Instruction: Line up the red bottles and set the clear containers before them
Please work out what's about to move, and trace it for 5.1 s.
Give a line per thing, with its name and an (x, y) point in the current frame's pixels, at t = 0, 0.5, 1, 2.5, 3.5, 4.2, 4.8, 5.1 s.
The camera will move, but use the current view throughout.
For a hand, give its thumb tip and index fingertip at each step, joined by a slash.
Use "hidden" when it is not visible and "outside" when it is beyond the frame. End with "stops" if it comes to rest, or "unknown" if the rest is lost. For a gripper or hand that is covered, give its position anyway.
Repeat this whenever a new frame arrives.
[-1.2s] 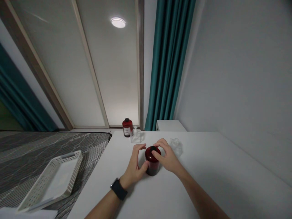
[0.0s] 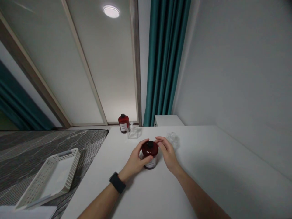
red bottle with white label: (150, 155) (142, 151) (133, 148) (112, 128) (113, 126) stops
left hand: (152, 156)/(149, 140) (143, 150)/(140, 138) (134, 146)/(131, 136) (114, 125)/(112, 119) (115, 128)/(117, 127) (141, 153)/(143, 154) stops
right hand: (159, 142)/(156, 139) (157, 142)/(154, 140) (151, 148)/(149, 145) (146, 162)/(140, 158) (155, 149)/(150, 144) (151, 152)/(146, 146) (153, 146)/(150, 142) (154, 146)/(151, 142)

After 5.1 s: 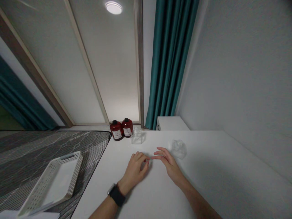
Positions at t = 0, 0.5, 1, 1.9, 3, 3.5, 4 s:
clear square container: (138, 137) (138, 137) (138, 137) (142, 137) (157, 145) stops
clear square container: (178, 150) (178, 150) (178, 150) (178, 150) (178, 150) (178, 148) (169, 148)
left hand: (147, 162)/(150, 162) (134, 148)/(134, 136) (134, 150)/(138, 141) (137, 140)/(138, 134) (153, 150)/(153, 143) (156, 149)/(154, 143) (156, 150)/(155, 144)
right hand: (160, 155)/(157, 149) (159, 158)/(154, 151) (160, 160)/(153, 152) (160, 160)/(154, 152) (172, 150)/(166, 145) (179, 153)/(180, 140) (170, 153)/(169, 141)

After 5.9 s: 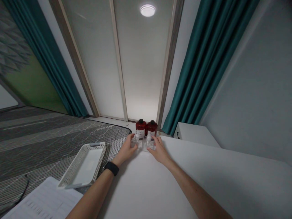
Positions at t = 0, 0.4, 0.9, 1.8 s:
left hand: (137, 145)/(136, 135) (136, 145)/(136, 135) (136, 145)/(135, 133) (161, 158)/(164, 158)
right hand: (148, 148)/(150, 136) (148, 147)/(151, 135) (149, 148)/(153, 135) (175, 162)/(173, 151)

